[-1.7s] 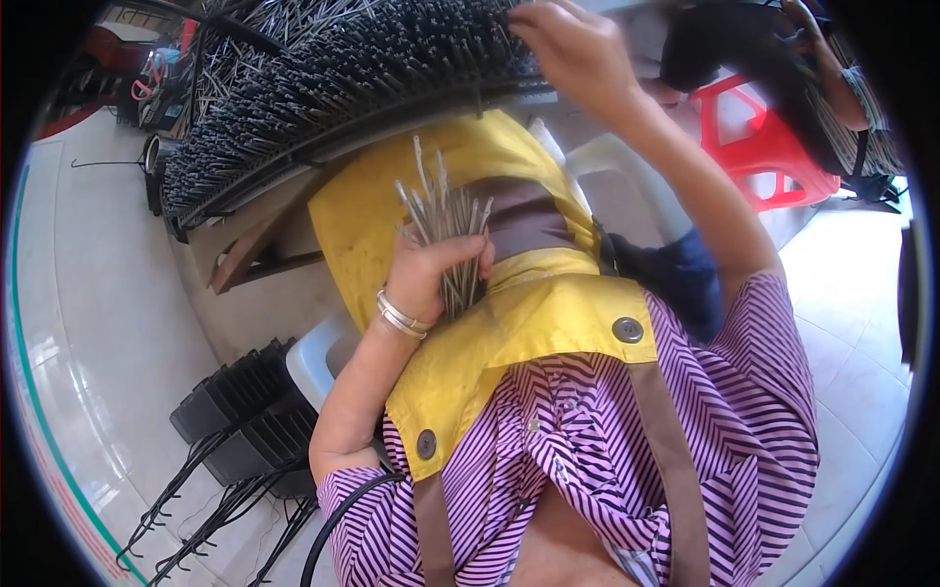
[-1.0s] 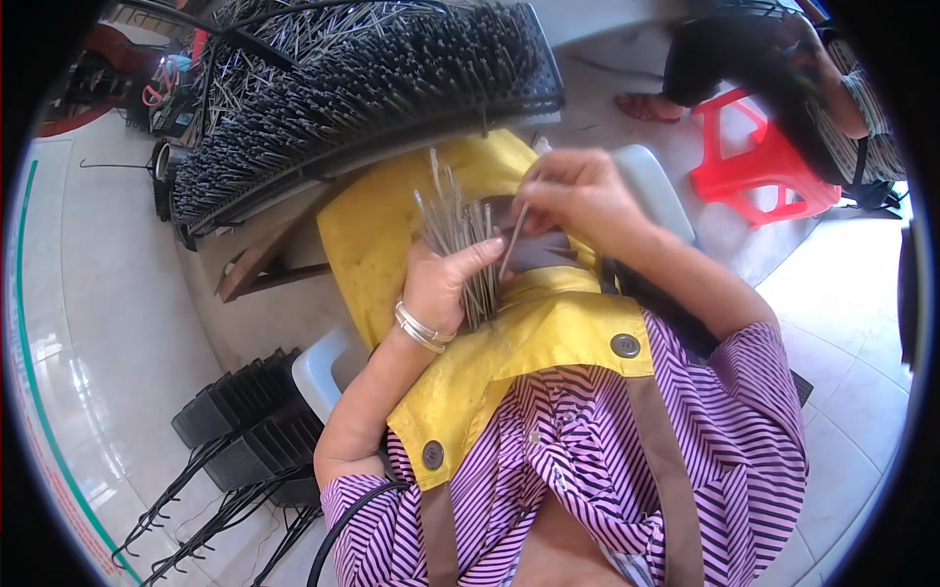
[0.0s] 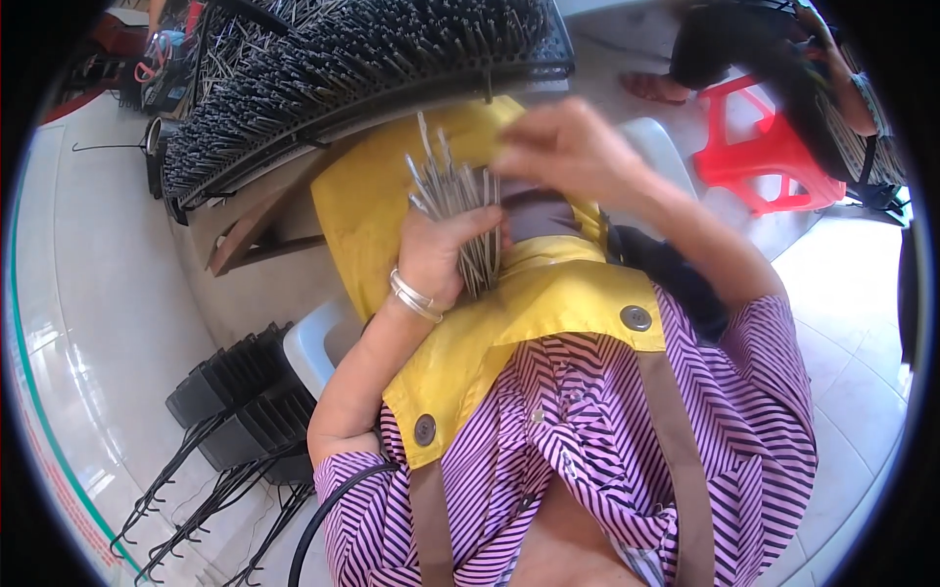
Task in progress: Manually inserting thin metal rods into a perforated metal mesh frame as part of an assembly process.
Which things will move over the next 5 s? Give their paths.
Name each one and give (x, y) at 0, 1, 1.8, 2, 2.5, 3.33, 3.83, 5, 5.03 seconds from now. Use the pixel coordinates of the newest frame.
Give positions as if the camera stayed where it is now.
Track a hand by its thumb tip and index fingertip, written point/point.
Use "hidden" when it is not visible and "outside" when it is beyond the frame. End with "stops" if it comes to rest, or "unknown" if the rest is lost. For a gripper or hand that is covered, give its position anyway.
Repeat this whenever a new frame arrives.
bundle of thin metal rods: (467, 214) (460, 216) (465, 221) (471, 224) (486, 221) (477, 225) (476, 229) (443, 211) (447, 215)
thin metal rod: hidden hidden hidden hidden (483, 156) (572, 22) (544, 33) hidden hidden
left hand: (496, 213)/(494, 199) (492, 212)/(485, 210) (485, 215)/(491, 202) (497, 225)/(503, 206) (519, 241)/(526, 225) (506, 230)/(514, 211) (503, 235)/(511, 218) (464, 196)/(465, 170) (469, 203)/(470, 178)
right hand: (505, 152)/(504, 128) (593, 9)/outside (502, 115)/(497, 99) (473, 140)/(459, 136) (484, 152)/(480, 149) (606, 5)/outside (555, 25)/(553, 17) (564, 46)/(560, 41) (564, 50)/(559, 44)

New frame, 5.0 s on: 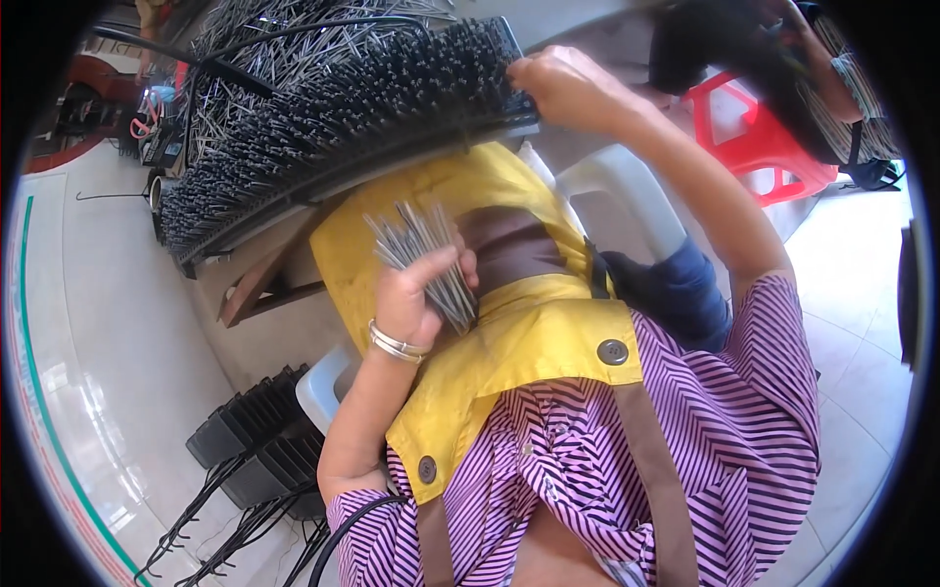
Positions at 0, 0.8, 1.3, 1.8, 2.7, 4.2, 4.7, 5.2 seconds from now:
bundle of thin metal rods: (432, 266) (451, 268) (450, 270) (443, 269) (427, 265) hidden hidden hidden
black hooked mesh rack filled with rods: (347, 128) (347, 128) (347, 128) (347, 128) (347, 128) (301, 127) (300, 153) (297, 150)
pair of thin metal rods: hidden (484, 250) (558, 64) (518, 77) hidden hidden hidden hidden
left hand: (450, 252)/(450, 227) (479, 259)/(472, 237) (475, 259)/(472, 251) (471, 257)/(467, 249) (443, 243)/(442, 243) (189, 110)/(222, 74) (234, 101)/(242, 117) (221, 152)/(232, 141)
right hand: (527, 84)/(522, 78) (481, 240)/(478, 232) (581, 36)/(574, 33) (526, 67)/(519, 57) (520, 86)/(527, 66) (645, 242)/(640, 204) (633, 233)/(626, 195) (676, 266)/(674, 253)

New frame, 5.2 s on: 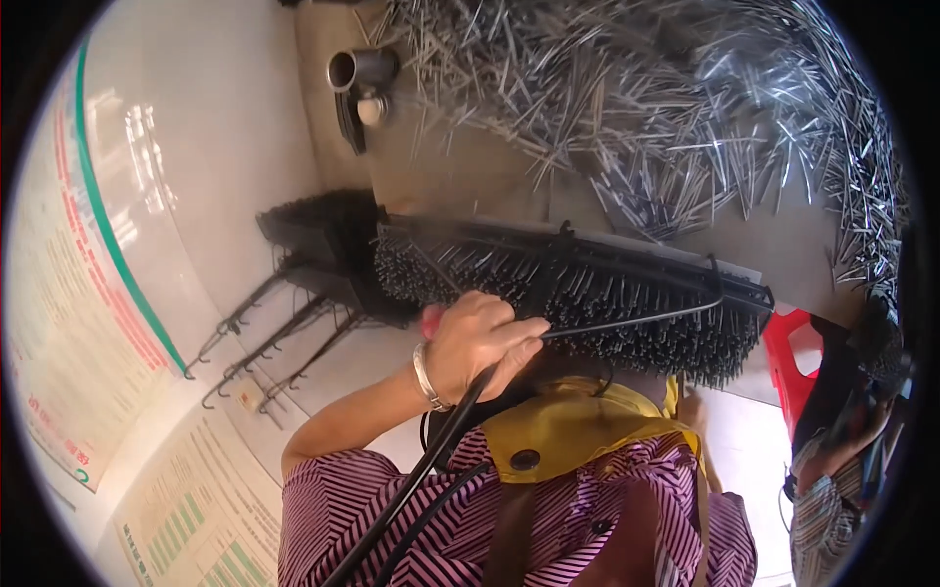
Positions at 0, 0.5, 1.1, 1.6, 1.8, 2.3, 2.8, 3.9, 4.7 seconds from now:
black hooked mesh rack filled with rods: (570, 293) (513, 295) (466, 264) (485, 265) (469, 256) (463, 265) (458, 266) (360, 246) (293, 186)
pile of loose metal rods: (646, 95) (646, 95) (679, 110) (617, 114) (552, 57) (573, 32) (618, 2) outside outside
left hand: (532, 341)/(542, 327) (499, 339)/(503, 323) (464, 342)/(470, 319) (438, 332)/(445, 314) (440, 329)/(442, 310) (439, 334)/(442, 316) (432, 338)/(436, 322) (330, 300)/(328, 284) (267, 217)/(267, 210)
right hand: (672, 402)/(681, 394) (683, 139)/(681, 125) (434, 213)/(445, 207) (538, 3)/outside (490, 126)/(482, 109) (480, 100)/(461, 78) (565, 76)/(547, 50) (543, 138)/(569, 131) (633, 186)/(644, 178)

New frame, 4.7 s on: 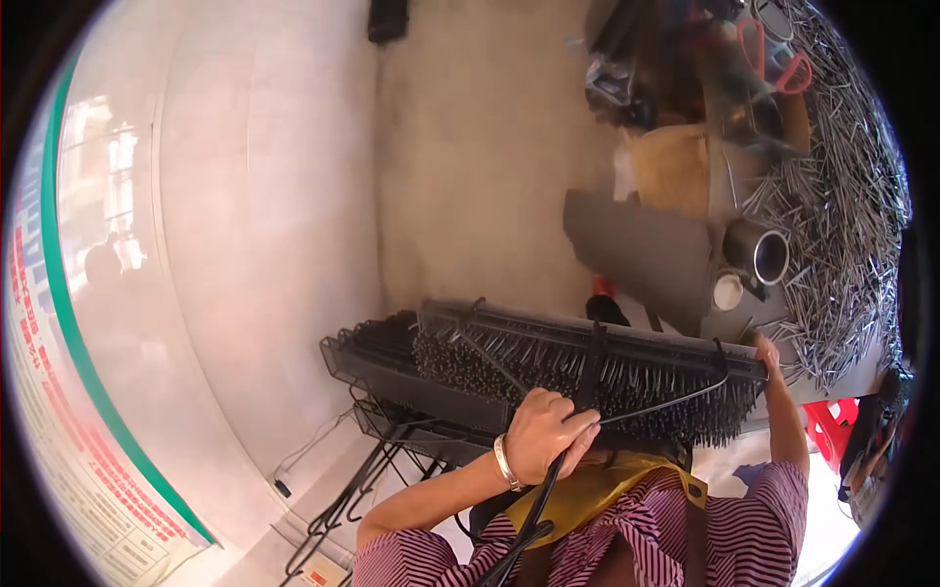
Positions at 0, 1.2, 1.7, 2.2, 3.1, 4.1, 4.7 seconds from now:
black hooked mesh rack filled with rods: (587, 374) (448, 187) (491, 60) (432, 31) (373, 65) (367, 95) (360, 90)
left hand: (591, 428)/(594, 419) (408, 183)/(414, 170) (258, 75)/(283, 81) outside/(301, 3) (274, 62)/(279, 86) (300, 102)/(303, 114) (298, 86)/(300, 106)
right hand: (742, 348)/(750, 342) (429, 213)/(450, 203) (492, 81)/(506, 82) (459, 62)/(470, 64) (337, 116)/(348, 122) (344, 145)/(349, 144) (342, 137)/(348, 137)

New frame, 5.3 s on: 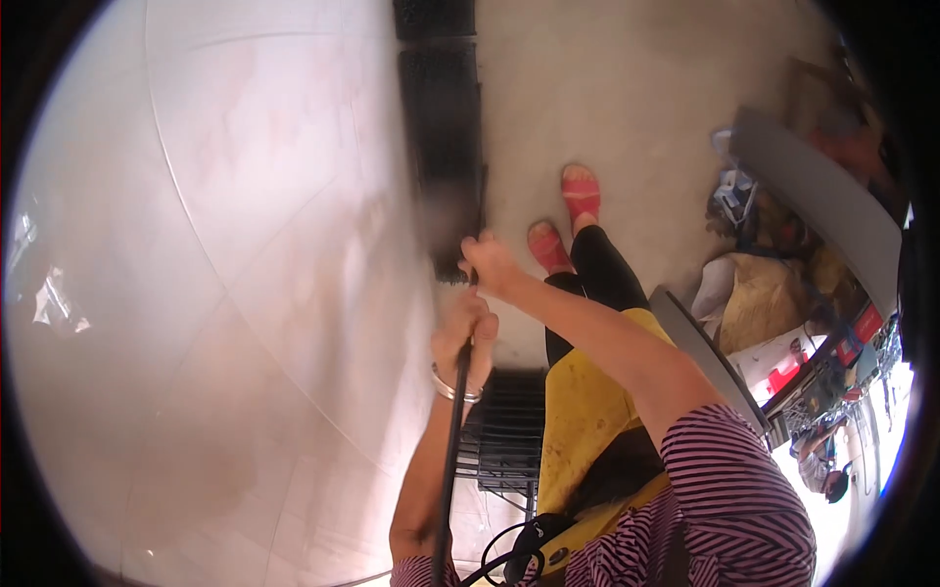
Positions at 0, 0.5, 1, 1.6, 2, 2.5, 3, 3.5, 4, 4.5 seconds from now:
black hooked mesh rack filled with rods: (444, 158) (465, 161) (518, 200) (564, 239) stops
empty black hooked mesh rack: hidden hidden hidden (547, 407) (547, 407) (540, 407) (554, 427) (582, 445) (622, 456) (662, 458)
left hand: (496, 320)/(485, 331) (444, 330)/(455, 312) (457, 259)/(470, 254) (451, 222)/(414, 176) (570, 307)/(572, 272) (631, 364)/(636, 341) (619, 353)/(622, 327) (688, 403)/(692, 393) (720, 395)/(730, 394) (727, 387)/(739, 385)
right hand: (463, 272)/(469, 259) (538, 274)/(544, 260) (587, 383)/(588, 386) (512, 424)/(511, 420) (500, 450)/(494, 450) (522, 455)/(513, 452) (533, 472)/(528, 468) (553, 494)/(548, 490) (590, 507)/(588, 504) (636, 504)/(634, 502)

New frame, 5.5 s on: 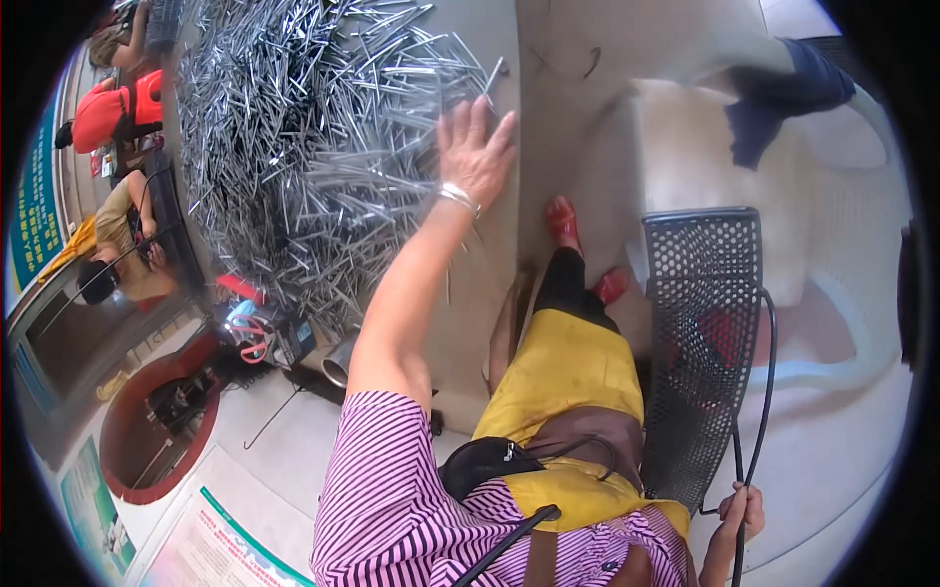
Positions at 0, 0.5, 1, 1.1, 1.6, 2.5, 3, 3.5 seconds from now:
empty black hooked mesh rack: (701, 352) (692, 324) (686, 333) (691, 334) (694, 348) (672, 330) (643, 281) (569, 163)
pile of loose metal rods: (316, 147) (296, 164) (296, 204) (304, 206) (294, 199) (297, 177) (285, 157) (285, 157)
left hand: (500, 153)/(501, 119) (373, 69)/(359, 49) (479, 227)/(472, 185) (458, 238)/(448, 197) (396, 249)/(395, 214) (455, 239)/(429, 204) (472, 304)/(462, 284) (489, 319)/(515, 326)
right hand: (746, 488)/(736, 489) (758, 463)/(746, 468) (759, 468)/(747, 470) (757, 470)/(747, 470) (753, 477)/(744, 476) (770, 478)/(768, 477) (740, 404)/(752, 387) (423, 89)/(422, 78)

